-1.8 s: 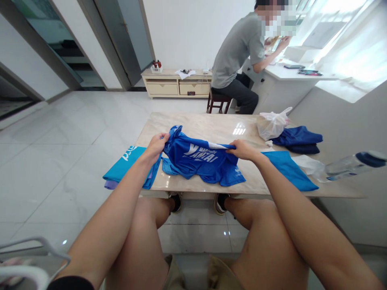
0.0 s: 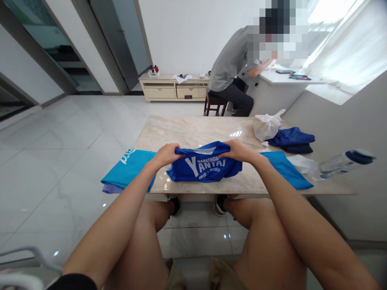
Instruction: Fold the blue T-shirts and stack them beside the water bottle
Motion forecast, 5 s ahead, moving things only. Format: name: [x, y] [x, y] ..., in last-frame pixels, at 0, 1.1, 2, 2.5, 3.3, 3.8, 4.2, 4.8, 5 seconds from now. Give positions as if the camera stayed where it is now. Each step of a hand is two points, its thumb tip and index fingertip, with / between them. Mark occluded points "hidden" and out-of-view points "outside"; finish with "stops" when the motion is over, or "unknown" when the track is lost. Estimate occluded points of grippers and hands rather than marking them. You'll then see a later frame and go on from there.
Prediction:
royal blue Yantai Marathon T-shirt: [204, 164] [203, 176] [199, 171] [198, 179] [202, 172] [201, 179] [202, 174] [203, 166] [202, 163]
right hand: [218, 156]/[219, 154] [231, 145]/[233, 149] [235, 137]/[232, 140] [233, 157]/[233, 160] [237, 142]/[235, 141] [214, 170]/[219, 161] [218, 158]/[223, 151] [217, 142]/[220, 136] [215, 147]/[216, 141]

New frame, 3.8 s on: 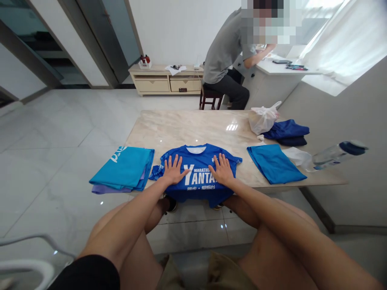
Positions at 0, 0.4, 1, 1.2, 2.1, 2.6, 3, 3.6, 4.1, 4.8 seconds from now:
royal blue Yantai Marathon T-shirt: [197, 175] [198, 170] [199, 162] [198, 159] [198, 157] [199, 162] [200, 170] [203, 170] stops
left hand: [189, 169]/[180, 158] [186, 153]/[183, 145] [183, 136]/[182, 130] [183, 141]/[182, 134] [177, 163]/[177, 155] [181, 173]/[178, 168] [180, 167]/[175, 167] [173, 164]/[170, 161] [184, 163]/[182, 154] [178, 167]/[178, 157]
right hand: [209, 166]/[215, 156] [214, 153]/[219, 146] [212, 137]/[215, 130] [211, 142]/[212, 135] unknown

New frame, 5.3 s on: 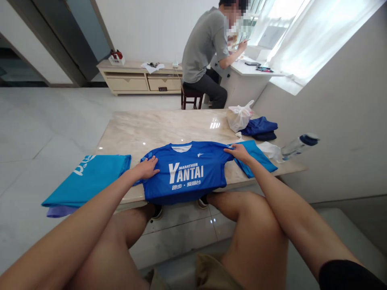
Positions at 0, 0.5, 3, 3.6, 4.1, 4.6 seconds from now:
left hand: [158, 170]/[157, 159] [158, 173]/[156, 157] [139, 165]/[131, 169] [169, 167]/[168, 163] [174, 172]/[169, 169] [180, 164]/[174, 164]
right hand: [221, 149]/[229, 152] [226, 155]/[237, 158] [208, 162]/[214, 169] stops

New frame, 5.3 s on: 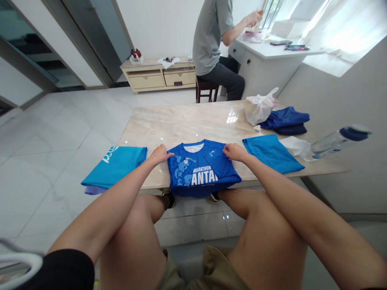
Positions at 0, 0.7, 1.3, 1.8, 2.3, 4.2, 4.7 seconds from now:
royal blue Yantai Marathon T-shirt: [202, 169] [196, 164] [194, 154] [192, 158] [193, 161] [184, 119] [184, 136]
left hand: [174, 156]/[168, 154] [167, 150]/[162, 151] [172, 128]/[167, 122] [179, 158]/[179, 151] [174, 139]/[172, 133] unknown
right hand: [224, 152]/[224, 154] [219, 145]/[219, 146] [209, 127]/[210, 121] [206, 157]/[206, 150] [207, 135]/[207, 131] [206, 95]/[205, 92] [216, 141]/[211, 141]

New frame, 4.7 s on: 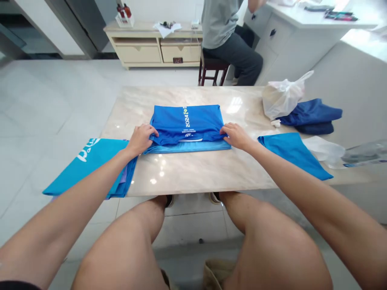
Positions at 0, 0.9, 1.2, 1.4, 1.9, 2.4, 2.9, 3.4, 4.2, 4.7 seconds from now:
royal blue Yantai Marathon T-shirt: [187, 128] [186, 129] [187, 131] [187, 134] [187, 134] [187, 137] [187, 140] [187, 139] [194, 162] [194, 169]
left hand: [158, 136]/[159, 136] [157, 154]/[155, 148] [160, 157]/[164, 155] [160, 163]/[163, 163] [170, 162]/[171, 158] [170, 161]/[172, 155] [166, 164]/[168, 165] [155, 153]/[157, 149] [168, 133]/[161, 140] [163, 157]/[154, 159]
right hand: [226, 136]/[220, 135] [221, 153]/[222, 147] [221, 156]/[217, 156] [222, 160]/[218, 159] [208, 156]/[207, 152] [210, 154]/[209, 149] [220, 162]/[214, 163] [227, 157]/[224, 157] [228, 141]/[234, 148] [227, 152]/[236, 155]

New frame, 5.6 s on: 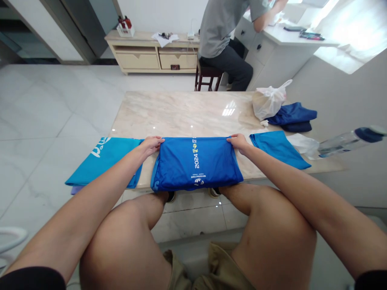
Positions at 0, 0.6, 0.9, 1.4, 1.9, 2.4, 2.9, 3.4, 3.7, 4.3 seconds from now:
royal blue Yantai Marathon T-shirt: [196, 164] [196, 164] [196, 158] [196, 150] [197, 149] [196, 148] [196, 150] [196, 152] [195, 151] [191, 151]
left hand: [167, 142]/[162, 138] [179, 154]/[175, 143] [178, 141]/[174, 131] [178, 134]/[174, 124] [177, 172]/[174, 167] [166, 166]/[168, 160] [172, 176]/[177, 167] [169, 175]/[173, 173] [207, 163]/[209, 163] [227, 158]/[223, 155]
right hand: [226, 140]/[230, 138] [211, 153]/[216, 142] [213, 139]/[216, 130] [212, 134]/[214, 125] [228, 157]/[226, 156] [222, 172]/[217, 166] [221, 170]/[218, 171] [221, 162]/[223, 164] [231, 141]/[231, 147] [245, 147]/[244, 150]

